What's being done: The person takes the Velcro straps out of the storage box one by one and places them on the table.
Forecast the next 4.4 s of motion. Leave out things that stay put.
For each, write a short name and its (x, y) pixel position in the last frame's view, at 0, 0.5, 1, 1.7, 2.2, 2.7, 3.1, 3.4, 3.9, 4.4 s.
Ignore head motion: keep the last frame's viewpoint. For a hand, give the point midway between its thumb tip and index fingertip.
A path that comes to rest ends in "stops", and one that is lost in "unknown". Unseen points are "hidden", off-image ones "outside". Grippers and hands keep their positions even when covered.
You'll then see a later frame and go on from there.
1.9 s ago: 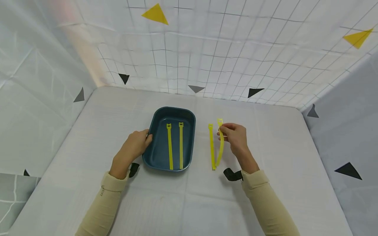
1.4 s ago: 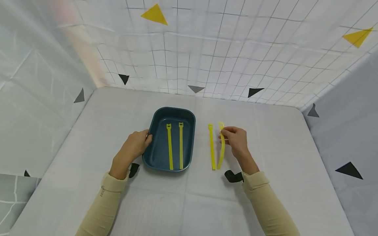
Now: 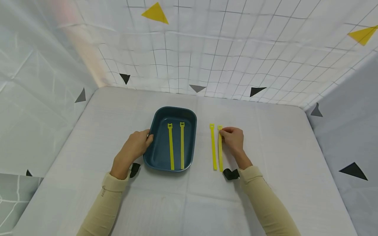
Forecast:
right hand: (224, 131) (225, 131) (226, 132) (226, 130) (228, 124) (223, 120) (217, 118) (210, 116) (201, 113) (194, 111)

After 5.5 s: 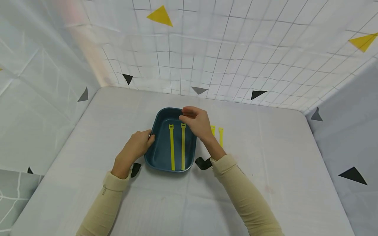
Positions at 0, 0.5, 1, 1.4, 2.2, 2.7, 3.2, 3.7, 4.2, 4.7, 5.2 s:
right hand: (185, 113) (182, 114) (180, 114) (177, 113) (173, 114) (172, 114) (172, 116) (172, 119) (174, 122) (173, 125) (173, 132)

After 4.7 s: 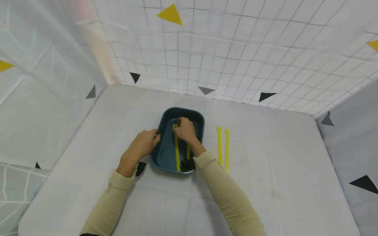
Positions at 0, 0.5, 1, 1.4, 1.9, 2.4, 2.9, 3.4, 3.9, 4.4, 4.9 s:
yellow Velcro strap: (177, 148) (177, 148) (178, 147) (178, 147) (179, 149) (179, 148) (177, 147) (176, 145) (176, 141) (181, 140) (189, 138)
right hand: (179, 125) (179, 132) (180, 132) (179, 125) (179, 128) (180, 122) (179, 122) (175, 119) (178, 116) (183, 113) (192, 111)

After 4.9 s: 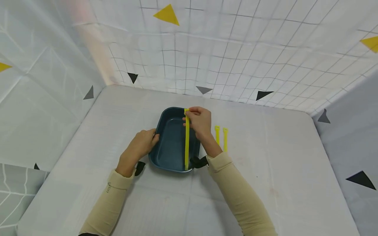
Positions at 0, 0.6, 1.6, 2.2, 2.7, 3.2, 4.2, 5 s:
yellow Velcro strap: (187, 137) (193, 135) (200, 136) (211, 137) (224, 142) (228, 144) (233, 149) (236, 151)
right hand: (190, 111) (197, 109) (205, 110) (217, 110) (229, 116) (233, 117) (238, 123) (241, 128)

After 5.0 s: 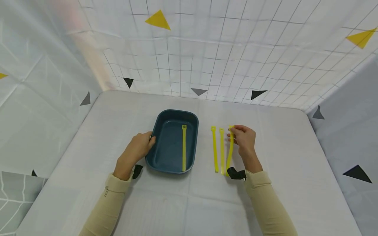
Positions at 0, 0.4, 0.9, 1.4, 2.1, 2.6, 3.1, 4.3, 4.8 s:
right hand: (236, 127) (236, 127) (235, 128) (235, 129) (240, 129) (231, 116) (211, 108) (188, 113) (185, 118)

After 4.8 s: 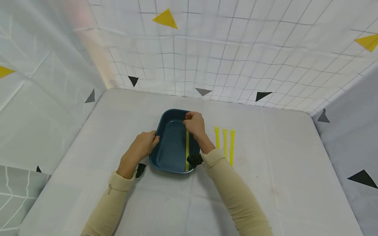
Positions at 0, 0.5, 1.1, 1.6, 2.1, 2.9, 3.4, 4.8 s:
yellow Velcro strap: (188, 148) (185, 148) (182, 148) (181, 149) (181, 149) (177, 145) (178, 144) (179, 137)
right hand: (189, 117) (186, 121) (184, 123) (182, 127) (182, 128) (182, 121) (180, 122) (186, 116)

